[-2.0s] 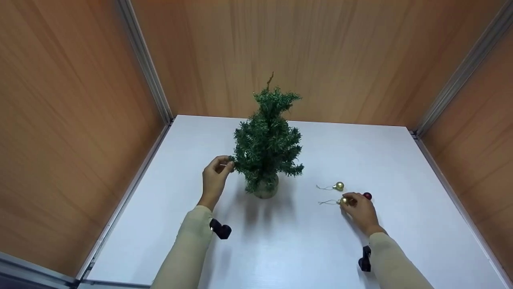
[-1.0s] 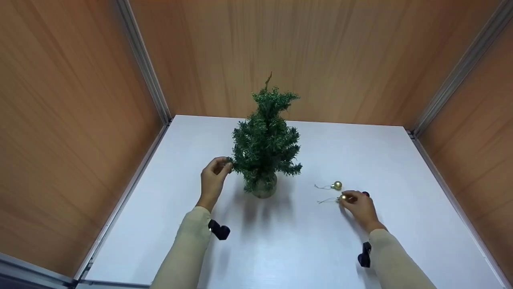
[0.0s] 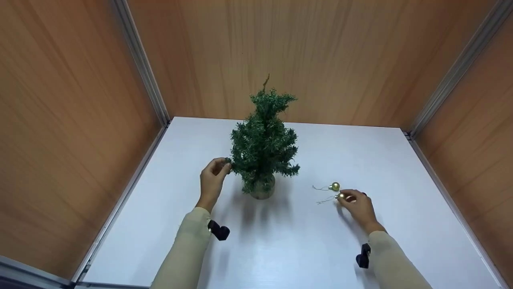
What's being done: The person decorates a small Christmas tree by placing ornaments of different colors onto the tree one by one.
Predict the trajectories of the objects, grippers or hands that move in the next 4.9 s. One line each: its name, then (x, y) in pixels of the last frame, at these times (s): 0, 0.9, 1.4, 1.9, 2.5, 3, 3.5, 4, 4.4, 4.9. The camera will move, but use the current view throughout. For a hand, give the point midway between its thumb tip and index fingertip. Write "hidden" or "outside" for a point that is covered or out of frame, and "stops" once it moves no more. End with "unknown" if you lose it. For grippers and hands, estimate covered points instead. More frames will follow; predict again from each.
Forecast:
small gold ball ornament: (341, 197) (339, 188) (339, 185) (341, 178) (342, 172) (343, 165) (343, 160) (342, 157) (340, 158) (335, 159)
right hand: (336, 196) (334, 187) (334, 183) (335, 177) (336, 171) (338, 164) (338, 159) (337, 156) (335, 157) (330, 158)

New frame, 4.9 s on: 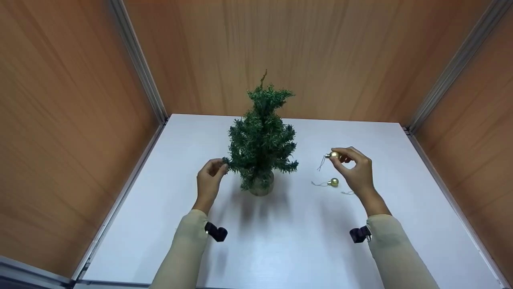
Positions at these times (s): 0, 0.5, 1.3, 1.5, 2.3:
small gold ball ornament: (333, 155) (328, 157) (321, 159) (320, 158) (312, 160)
right hand: (329, 154) (322, 155) (316, 158) (314, 158) (307, 159)

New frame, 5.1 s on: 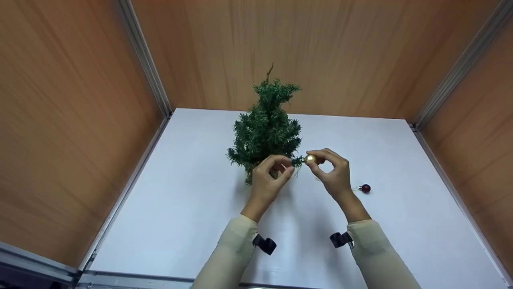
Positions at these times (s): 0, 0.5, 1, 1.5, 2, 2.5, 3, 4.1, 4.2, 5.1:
small gold ball ornament: (310, 159) (309, 161) (306, 162) (305, 163) (304, 165) (305, 165) (305, 166) (302, 174) (301, 175) (293, 181)
right hand: (304, 157) (303, 159) (301, 160) (300, 161) (298, 163) (299, 163) (300, 164) (297, 172) (297, 173) (289, 181)

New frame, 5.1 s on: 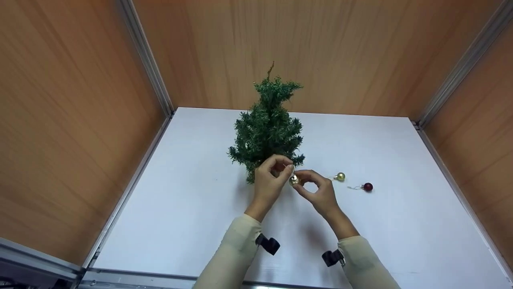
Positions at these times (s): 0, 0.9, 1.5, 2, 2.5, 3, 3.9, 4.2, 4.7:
small gold ball ornament: (294, 179) (289, 184) (288, 184) (288, 183) (287, 180) (284, 175) (282, 170) stops
left hand: (288, 165) (287, 167) (285, 168) (284, 168) (282, 165) (280, 160) (277, 154) (275, 152) (275, 149)
right hand: (290, 179) (290, 170) (286, 170) (287, 170) (286, 166) (284, 160) (281, 155) stops

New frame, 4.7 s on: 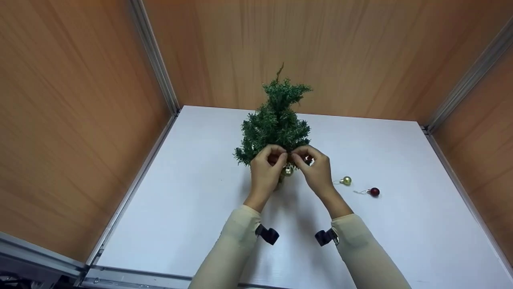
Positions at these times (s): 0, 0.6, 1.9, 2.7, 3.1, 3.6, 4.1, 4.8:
left hand: (282, 152) (282, 153) (281, 160) (279, 171) (280, 178) (278, 182) (273, 181) (267, 179)
right hand: (289, 154) (289, 154) (288, 160) (293, 159) (301, 156) (316, 158) (339, 164) (359, 174)

